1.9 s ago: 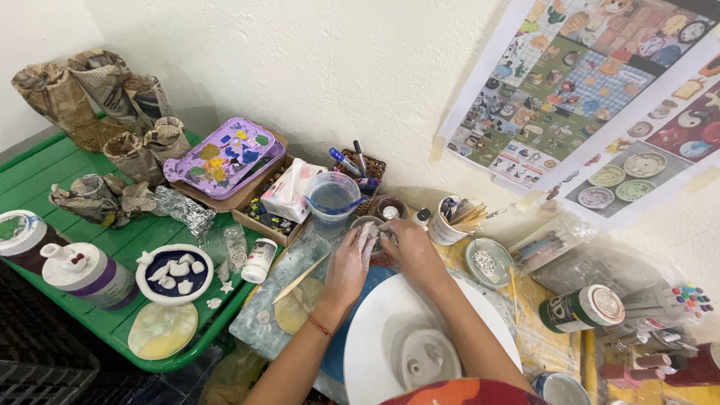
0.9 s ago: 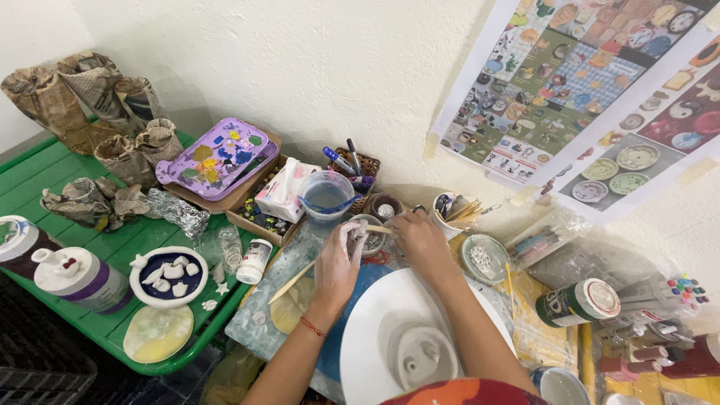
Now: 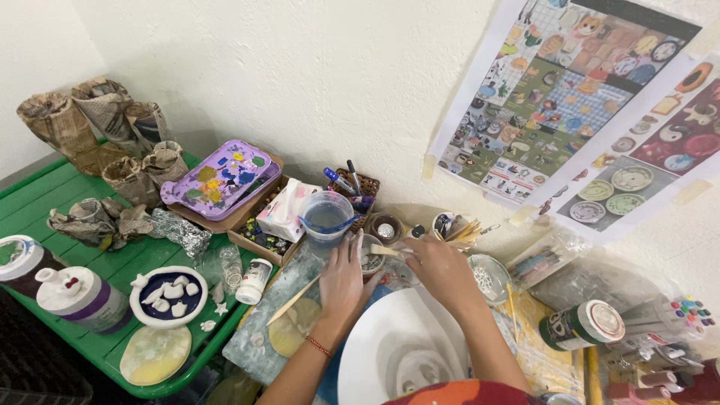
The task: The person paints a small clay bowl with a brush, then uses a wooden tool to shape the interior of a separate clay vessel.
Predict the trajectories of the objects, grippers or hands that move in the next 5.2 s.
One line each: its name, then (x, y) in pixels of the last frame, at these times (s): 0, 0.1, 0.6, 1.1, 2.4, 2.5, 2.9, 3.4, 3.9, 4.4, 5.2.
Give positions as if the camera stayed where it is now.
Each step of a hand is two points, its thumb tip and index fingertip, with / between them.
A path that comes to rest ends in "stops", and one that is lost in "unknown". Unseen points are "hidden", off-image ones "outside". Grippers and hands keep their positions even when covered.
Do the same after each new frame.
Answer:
small cup of grey clay: (370, 254) (369, 253) (365, 260) (294, 357) (338, 374) stops
flat wooden sculpting spatula: (394, 252) (394, 256) (406, 248) (405, 359) (387, 383) (379, 383) (374, 381) (350, 381) (359, 381) (349, 373) (355, 373)
left hand: (383, 273)/(357, 230) (382, 270)/(355, 229) (380, 281)/(361, 234) (315, 384)/(286, 320) (323, 395)/(321, 359) (330, 380)/(322, 349) (336, 387)/(332, 354) (327, 387)/(321, 356) (333, 387)/(320, 356) stops
right hand: (408, 260)/(402, 244) (409, 262)/(405, 245) (430, 262)/(426, 245) (424, 386)/(418, 342) outside/(400, 385) outside/(394, 384) outside/(385, 383) outside/(359, 382) outside/(371, 382) (366, 397)/(362, 380) (379, 388)/(371, 370)

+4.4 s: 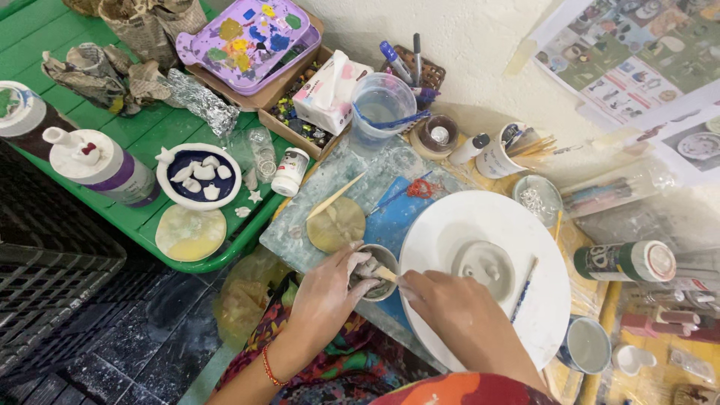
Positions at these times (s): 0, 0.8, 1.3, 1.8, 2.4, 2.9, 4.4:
flat wooden sculpting spatula: (394, 278) (399, 279) (412, 297) (413, 294) (412, 296) stops
left hand: (376, 282)/(365, 257) (372, 285)/(362, 254) (385, 296)/(378, 275) (384, 281)/(387, 273) (379, 279)/(390, 268) (382, 285)/(386, 274) (384, 285)/(386, 266)
right hand: (411, 303)/(407, 286) (425, 296)/(416, 277) (446, 312)/(429, 290) (432, 314)/(426, 292) (435, 317)/(429, 289) (433, 318)/(425, 291) (434, 326)/(428, 294)

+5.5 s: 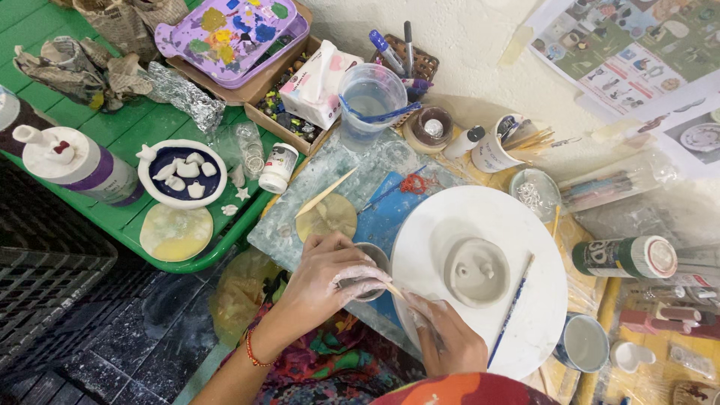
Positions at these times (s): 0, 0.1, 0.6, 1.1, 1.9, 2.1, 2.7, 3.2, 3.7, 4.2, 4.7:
left hand: (379, 291)/(384, 279) (376, 290)/(385, 278) (377, 281)/(387, 270) (372, 273)/(377, 259) (378, 282)/(381, 265) (377, 282)/(378, 265) (379, 280)/(375, 265) (377, 279)/(379, 264) (368, 281)/(384, 262) (369, 276)/(378, 265) (368, 275)/(378, 265)

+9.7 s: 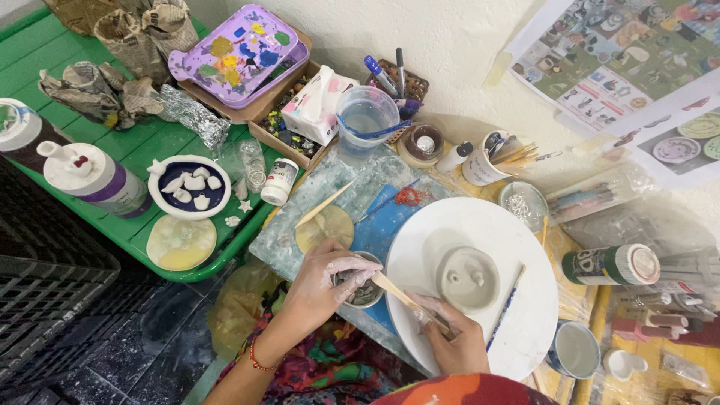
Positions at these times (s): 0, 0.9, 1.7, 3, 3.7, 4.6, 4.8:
left hand: (372, 277)/(376, 265) (370, 285)/(373, 276) (371, 283)/(372, 277) (368, 283)/(362, 275) stops
right hand: (425, 321)/(415, 294) (432, 307)/(411, 321) (425, 309)/(407, 309) (416, 309)/(410, 300) stops

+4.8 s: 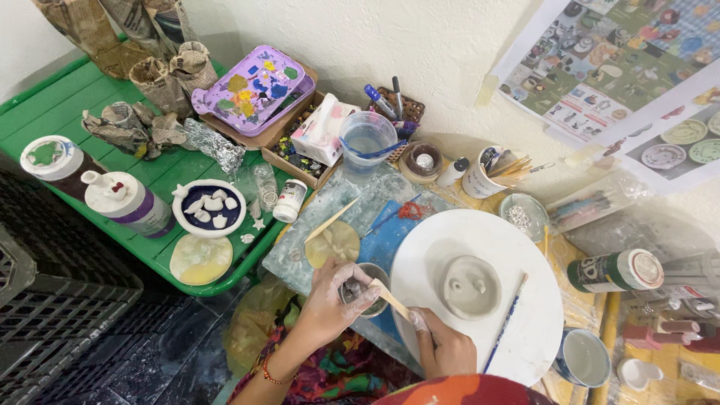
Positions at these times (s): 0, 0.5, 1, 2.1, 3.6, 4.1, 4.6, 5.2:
left hand: (377, 294)/(367, 285) (372, 293)/(368, 285) (369, 293)/(370, 283) (365, 293)/(373, 291) (367, 291)/(374, 288) (364, 295)/(373, 288) (363, 298)/(372, 288) (370, 298)/(372, 286)

